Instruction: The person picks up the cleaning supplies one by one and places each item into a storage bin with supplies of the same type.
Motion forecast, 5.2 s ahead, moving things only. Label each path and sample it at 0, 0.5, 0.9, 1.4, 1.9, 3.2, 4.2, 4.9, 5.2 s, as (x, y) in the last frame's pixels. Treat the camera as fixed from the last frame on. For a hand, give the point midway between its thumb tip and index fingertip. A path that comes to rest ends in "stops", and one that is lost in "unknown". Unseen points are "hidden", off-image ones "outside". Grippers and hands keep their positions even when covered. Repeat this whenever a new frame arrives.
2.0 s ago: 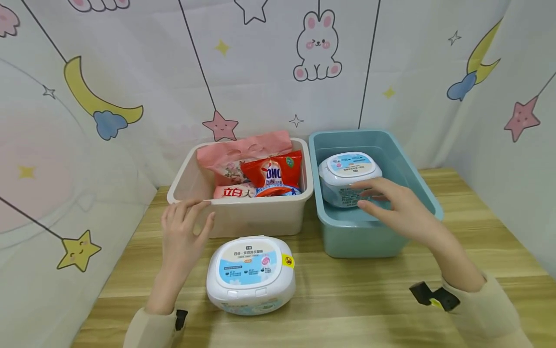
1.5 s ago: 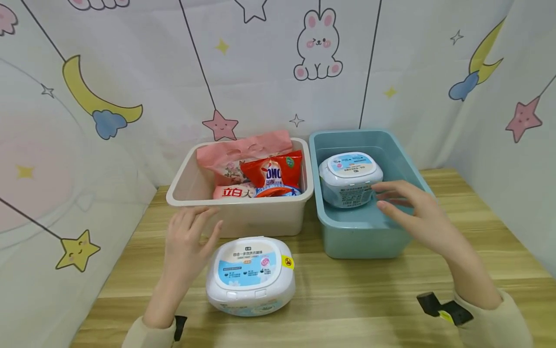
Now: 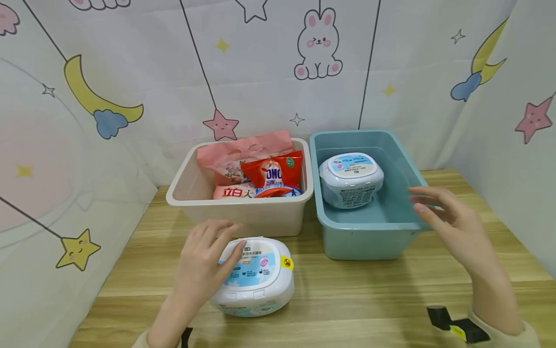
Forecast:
left hand: (240, 234) (245, 240) (252, 242) (263, 244) (271, 249) (274, 275) (268, 277) stops
right hand: (406, 198) (418, 197) (424, 196) (433, 198) (434, 200) (426, 201) stops

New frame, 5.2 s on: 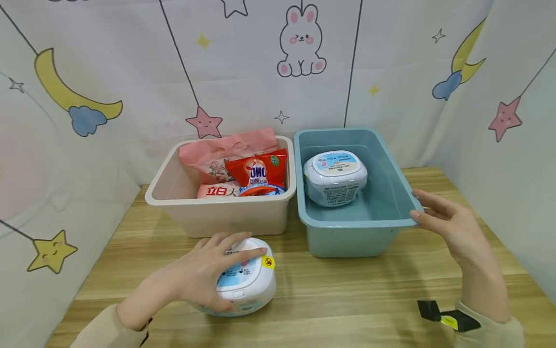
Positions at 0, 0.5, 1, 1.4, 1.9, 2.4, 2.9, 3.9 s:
white laundry pod tub with blue label: (231, 277) (232, 277) (231, 277) (232, 276) (236, 270) (238, 265) (242, 260) (253, 248)
left hand: (248, 276) (248, 275) (248, 275) (249, 272) (253, 267) (258, 261) (262, 257) (275, 247)

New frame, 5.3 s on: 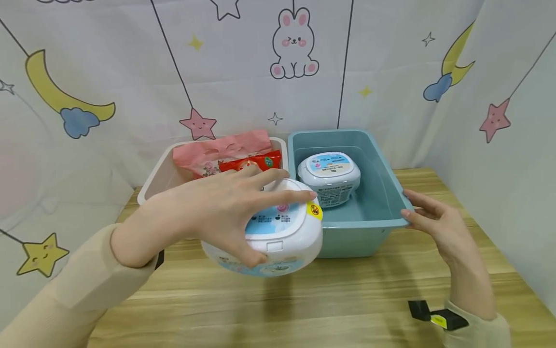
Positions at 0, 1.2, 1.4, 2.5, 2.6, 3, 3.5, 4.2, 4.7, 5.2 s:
white laundry pod tub with blue label: (262, 228) (303, 200) (310, 192) (345, 181) (347, 179) (346, 175) (352, 180) (350, 179) (349, 182) (348, 183)
left hand: (284, 226) (324, 196) (332, 190) (363, 179) (364, 177) (365, 172) (371, 178) stops

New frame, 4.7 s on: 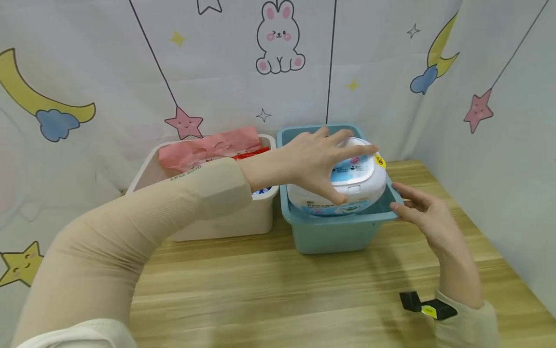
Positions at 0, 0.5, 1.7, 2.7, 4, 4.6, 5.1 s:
white laundry pod tub with blue label: (337, 178) (336, 179) (339, 190) (335, 193) (331, 198) stops
left hand: (356, 174) (356, 174) (359, 192) (355, 192) (349, 196) stops

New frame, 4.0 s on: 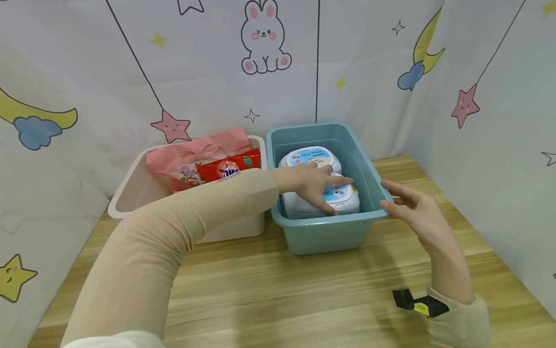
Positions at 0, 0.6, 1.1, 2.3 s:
left hand: (339, 195) (338, 197) (338, 198) (333, 183)

